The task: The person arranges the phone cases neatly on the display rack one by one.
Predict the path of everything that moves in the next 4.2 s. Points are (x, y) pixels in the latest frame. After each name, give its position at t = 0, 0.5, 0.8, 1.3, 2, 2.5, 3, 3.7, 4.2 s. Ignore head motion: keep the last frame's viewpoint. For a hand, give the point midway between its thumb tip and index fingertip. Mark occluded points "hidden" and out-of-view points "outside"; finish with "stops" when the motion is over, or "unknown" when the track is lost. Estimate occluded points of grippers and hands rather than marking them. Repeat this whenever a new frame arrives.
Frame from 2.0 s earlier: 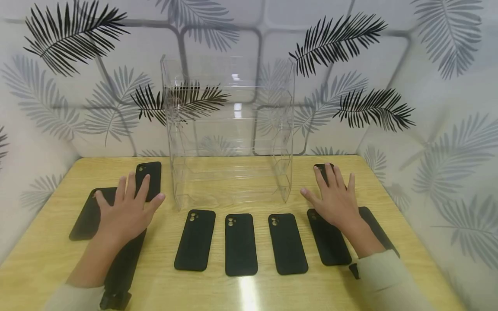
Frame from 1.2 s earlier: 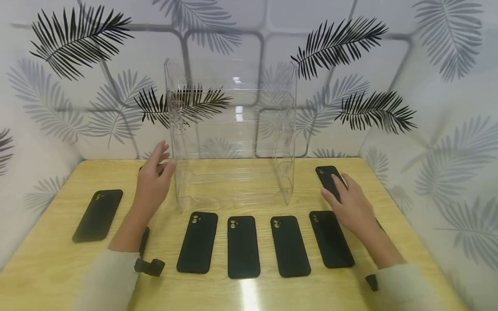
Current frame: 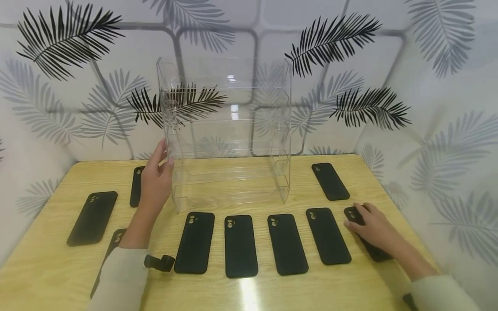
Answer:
black phone case: (370, 234) (371, 234) (366, 229) (354, 206) (318, 163) (292, 132) (272, 101) (261, 80) (263, 79)
right hand: (343, 208) (345, 206) (341, 202) (332, 181) (305, 142) (282, 111) (266, 81) (257, 61) (257, 59)

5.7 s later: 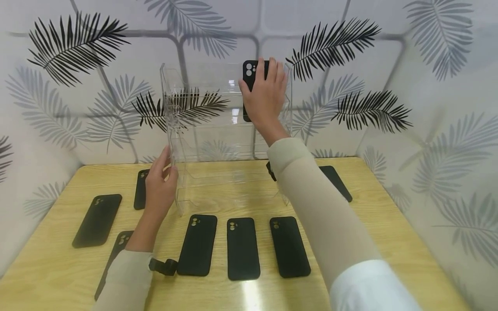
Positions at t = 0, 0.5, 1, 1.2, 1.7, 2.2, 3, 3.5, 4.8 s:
black phone case: (334, 183) (334, 183) (334, 183) (334, 183) (334, 183) (334, 183) (330, 185) (329, 176) (283, 132)
right hand: (252, 75) (262, 79) (293, 109) (303, 121) (315, 150) (315, 164) (316, 168) (317, 159) (274, 113)

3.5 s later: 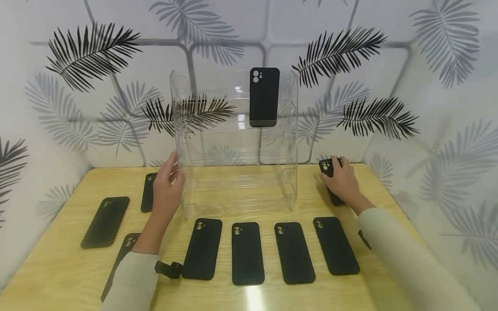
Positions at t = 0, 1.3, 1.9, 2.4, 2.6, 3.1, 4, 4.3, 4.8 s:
black phone case: (335, 181) (289, 136) (252, 110) (238, 85) (233, 87) (234, 90) (236, 97) stops
right hand: (322, 164) (280, 118) (247, 91) (234, 69) (229, 70) (229, 74) (231, 82) (234, 82) (247, 87)

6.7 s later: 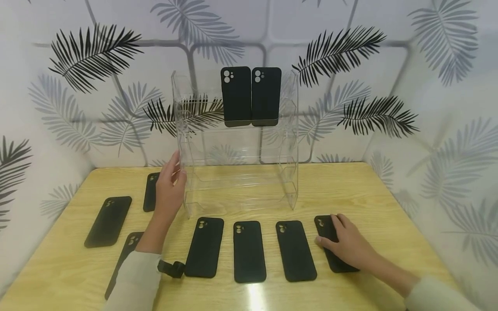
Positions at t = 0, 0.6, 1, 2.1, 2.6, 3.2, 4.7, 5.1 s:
black phone case: (337, 244) (337, 245) (335, 247) (325, 220) (301, 175) (260, 139) (205, 85) (204, 89)
right hand: (319, 218) (318, 220) (318, 221) (310, 198) (291, 156) (252, 122) (205, 71) (201, 75)

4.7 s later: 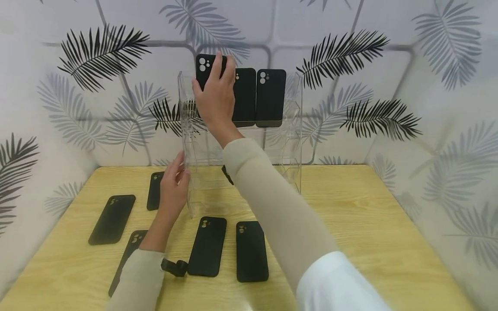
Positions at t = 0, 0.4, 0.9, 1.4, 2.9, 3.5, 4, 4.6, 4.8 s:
black phone case: (211, 86) (210, 90) (211, 97) stops
right hand: (211, 72) (207, 76) (210, 82) (209, 82) (280, 165) (285, 215) (284, 225) stops

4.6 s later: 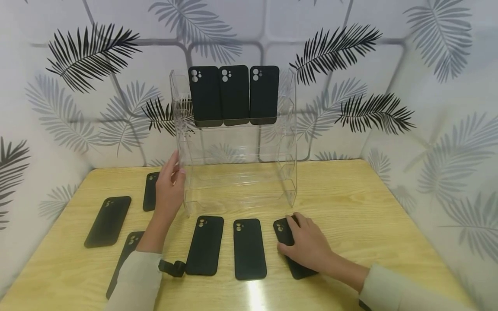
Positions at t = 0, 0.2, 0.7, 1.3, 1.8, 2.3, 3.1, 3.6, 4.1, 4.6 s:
black phone case: (295, 247) (294, 245) (287, 218) (279, 183) (271, 145) (265, 116) (264, 124) stops
right hand: (281, 223) (281, 220) (277, 196) (271, 163) (265, 130) (260, 104) (259, 111) (260, 112) (261, 137) (248, 189)

